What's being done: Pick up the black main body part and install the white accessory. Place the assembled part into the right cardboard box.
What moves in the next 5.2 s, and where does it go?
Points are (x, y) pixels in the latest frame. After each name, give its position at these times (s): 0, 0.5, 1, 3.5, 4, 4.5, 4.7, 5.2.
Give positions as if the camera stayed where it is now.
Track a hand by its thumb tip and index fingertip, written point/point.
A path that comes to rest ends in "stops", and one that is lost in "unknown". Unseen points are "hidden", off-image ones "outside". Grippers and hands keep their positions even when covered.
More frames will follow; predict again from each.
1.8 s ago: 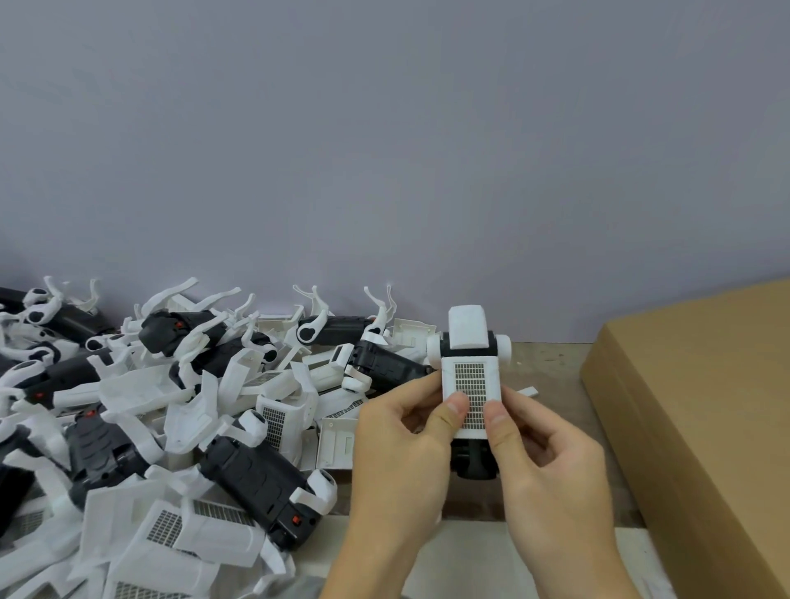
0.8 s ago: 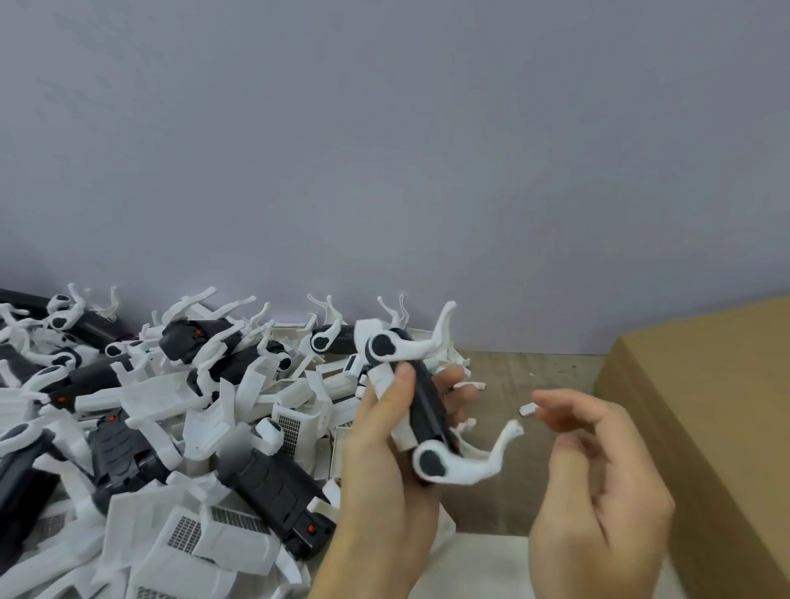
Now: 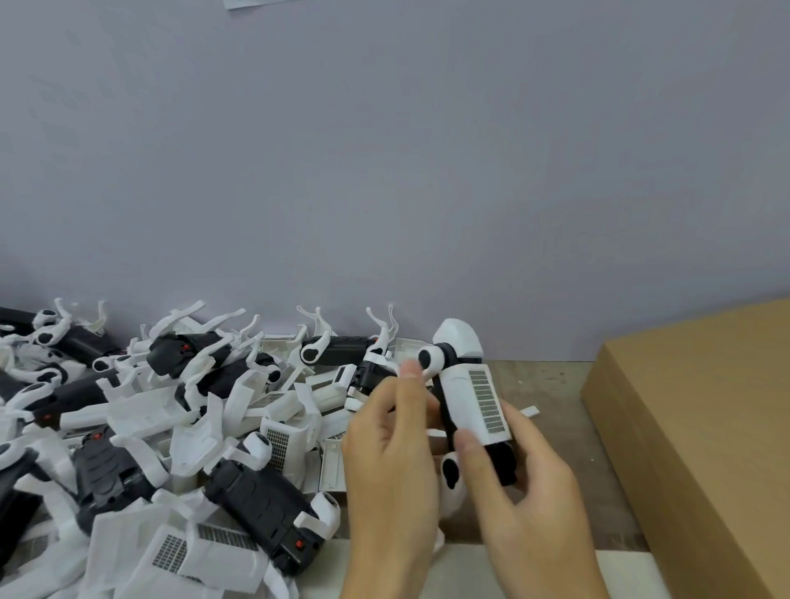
black robot dog with white back cover: (474, 408) (453, 432) (462, 423) hidden hidden hidden hidden hidden
black robot dog body with white legs: (338, 350) (338, 350) (338, 350) (550, 414) (451, 416) (461, 411) (459, 410) (519, 438)
left hand: (421, 354)/(444, 415) (415, 363)/(409, 352) (390, 332)/(417, 352) (486, 430)/(492, 353) (449, 378)/(474, 385) (480, 385)/(486, 383) (482, 397)/(477, 377) (526, 464)/(541, 411)
right hand: (460, 419)/(455, 395) (468, 464)/(430, 423) (464, 479)/(495, 470) (534, 390)/(519, 396) (423, 464)/(455, 356) (420, 486)/(431, 417) (443, 489)/(442, 439) (504, 406)/(523, 383)

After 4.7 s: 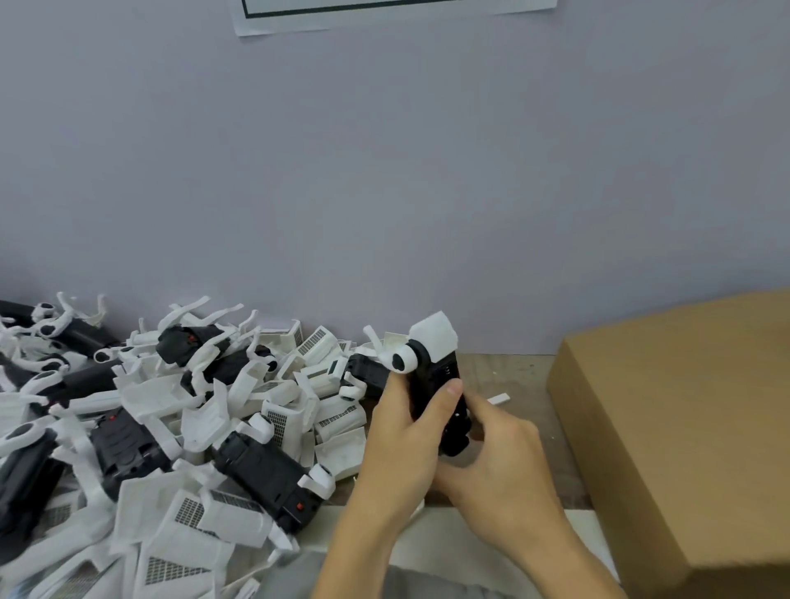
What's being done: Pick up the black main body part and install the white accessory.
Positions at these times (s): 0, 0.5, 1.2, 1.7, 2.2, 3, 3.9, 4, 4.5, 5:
black robot dog body with white legs: (438, 393) (490, 416) (373, 394) (409, 376) (428, 388) (431, 386) (427, 388) (430, 388) (339, 366) (369, 376)
white cover with grid pattern: (410, 496) (410, 496) (410, 496) (410, 496) (410, 496) (410, 496) (410, 496) (410, 496) (410, 496) (448, 433)
left hand: (457, 380)/(453, 364) (493, 436)/(507, 392) (345, 354)/(390, 361) (383, 363)/(413, 356) (434, 382)/(446, 371) (441, 387)/(446, 374) (442, 390)/(441, 378) (442, 389)/(445, 381) (323, 348)/(351, 339) (378, 351)/(383, 349)
right hand: (423, 456)/(424, 415) (476, 388)/(493, 370) (489, 391)/(470, 373) (437, 415)/(415, 412) (432, 430)/(418, 392) (436, 449)/(413, 398) (427, 442)/(412, 390) (430, 441)/(415, 390) (407, 440)/(414, 421) (452, 468)/(462, 443)

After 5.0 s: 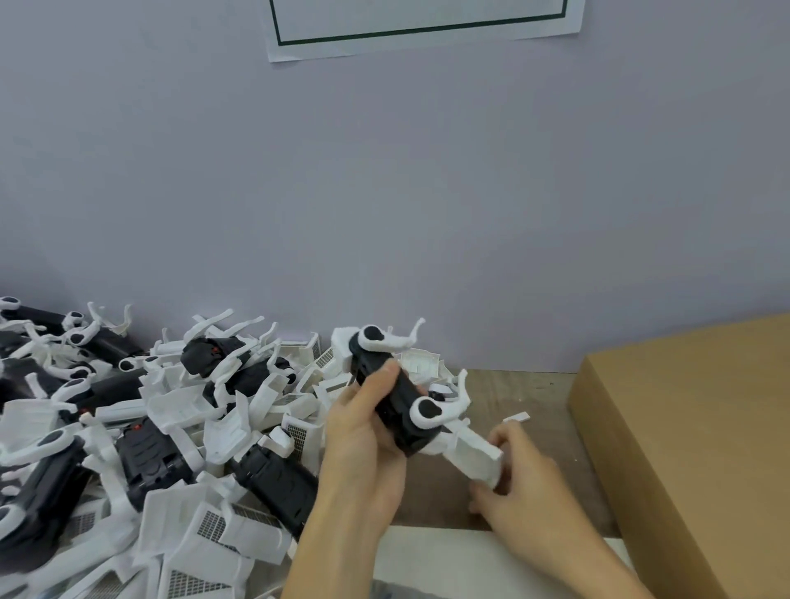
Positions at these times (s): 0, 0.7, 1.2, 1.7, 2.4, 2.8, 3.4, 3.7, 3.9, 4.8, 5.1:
black robot dog body with white legs: (391, 393) (461, 420) (459, 419) (490, 416) (496, 425) (497, 432) (492, 425) (494, 416) (491, 415) (423, 403) (466, 413)
white cover with grid pattern: (473, 453) (514, 398) (481, 399) (523, 417) (506, 429) (508, 436) (498, 422) (500, 411) (498, 414) (476, 406) (469, 404)
left hand: (401, 368)/(405, 366) (489, 406)/(467, 359) (473, 396)/(463, 352) (510, 446)/(491, 360) (504, 425)/(488, 360) (481, 415)/(488, 368) (484, 412)/(461, 367) (493, 414)/(465, 368) (486, 427)/(471, 374) (407, 371)/(453, 377) (465, 392)/(458, 395)
right hand: (473, 489)/(483, 463) (525, 415)/(539, 416) (498, 442)/(480, 407) (492, 409)/(489, 427) (505, 405)/(473, 410) (503, 412)/(486, 409) (498, 416)/(484, 406) (505, 406)/(486, 400) (499, 408)/(490, 400) (578, 411)/(536, 396) (525, 411)/(510, 399)

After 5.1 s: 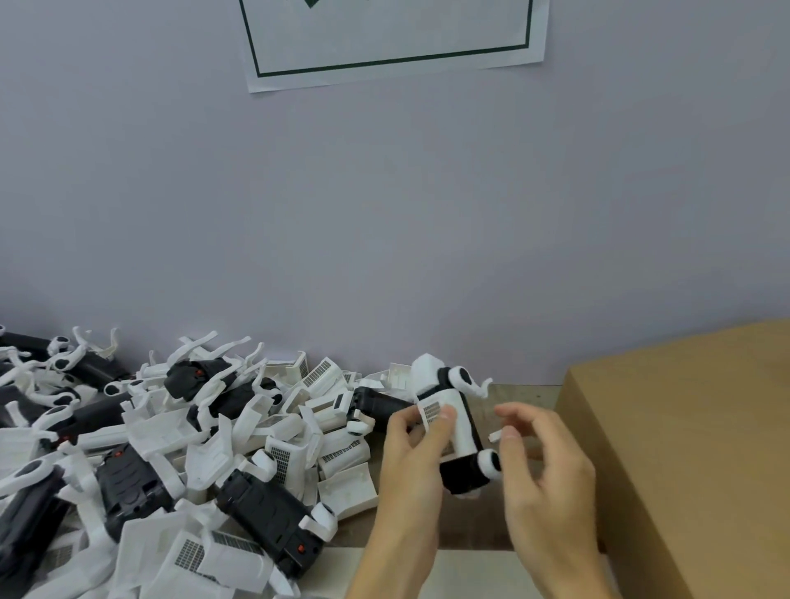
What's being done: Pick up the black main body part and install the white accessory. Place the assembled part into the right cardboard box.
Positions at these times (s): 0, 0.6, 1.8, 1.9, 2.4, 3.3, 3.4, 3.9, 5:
black robot dog body with white legs: (449, 430) (502, 425) hidden hidden hidden hidden hidden hidden hidden
black robot dog body with white legs: (379, 408) (379, 408) (408, 415) (402, 418) (416, 387) (486, 428) (458, 441) (453, 438) (497, 450)
white cover with grid pattern: (446, 422) (507, 413) hidden hidden hidden hidden hidden hidden hidden
left hand: (447, 409)/(442, 412) (404, 401)/(430, 404) (426, 404)/(428, 365) (401, 409)/(408, 364) (387, 378)/(411, 359) (444, 425)/(477, 453) (455, 419)/(483, 433) (425, 416)/(457, 457) (486, 467)/(507, 441)
right hand: (505, 427)/(489, 415) (485, 427)/(484, 455) (498, 468)/(473, 459) (498, 467)/(473, 460) (507, 454)/(483, 455) (477, 429)/(470, 441) (437, 454)/(447, 447) (425, 498)/(430, 436) (471, 462)/(504, 400)

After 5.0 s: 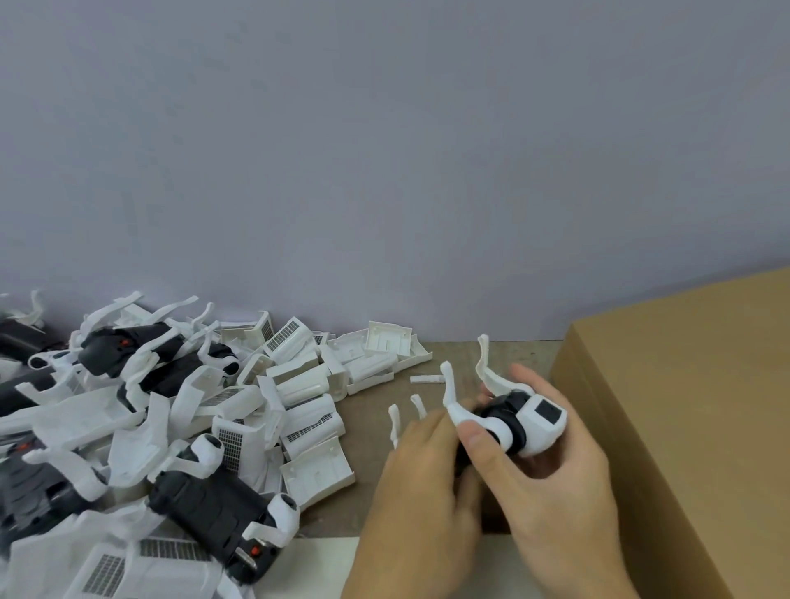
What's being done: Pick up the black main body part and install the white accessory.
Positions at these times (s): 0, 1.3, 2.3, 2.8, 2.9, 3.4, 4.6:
black robot dog body with white legs: (491, 429) (399, 408) (415, 417) (426, 417) (423, 418) (423, 417) (353, 372)
left hand: (477, 449)/(503, 417) (377, 386)/(429, 381) (394, 396)/(445, 400) (424, 389)/(446, 400) (403, 397)/(445, 407) (402, 395)/(437, 394) (343, 340)/(380, 343)
right hand: (460, 451)/(500, 368) (451, 440)/(416, 429) (433, 506)/(410, 429) (433, 476)/(418, 420) (433, 485)/(414, 426) (440, 494)/(416, 421) (435, 463)/(410, 438)

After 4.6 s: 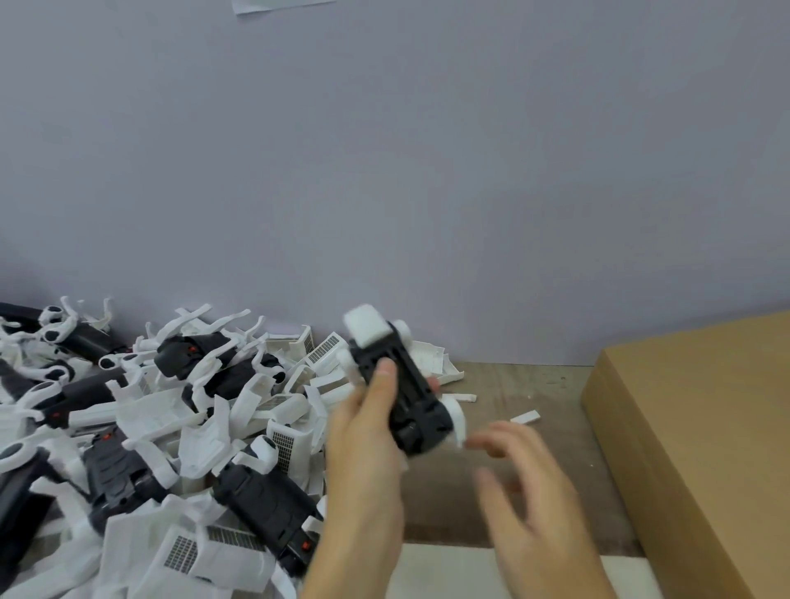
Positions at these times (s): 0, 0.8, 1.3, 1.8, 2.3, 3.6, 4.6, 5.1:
black robot dog body with white legs: (400, 385) (367, 383) (474, 449) (474, 440) (493, 439) (516, 443) (484, 406) (519, 424)
white cover with grid pattern: hidden (478, 457) (504, 494) (496, 433) (499, 437) (517, 447) (494, 401) (543, 409)
left hand: (393, 356)/(424, 360) (353, 346)/(394, 356) (487, 383)/(512, 414) (485, 391)/(494, 397) (497, 404)/(512, 402) (504, 419)/(527, 436) (505, 396)/(517, 405) (469, 379)/(493, 373)
right hand: (473, 474)/(450, 449) (479, 463)/(472, 421) (510, 450)/(486, 394) (494, 426)/(487, 432) (515, 416)/(485, 411) (515, 420)/(498, 422) (501, 425)/(508, 392) (545, 424)/(513, 418)

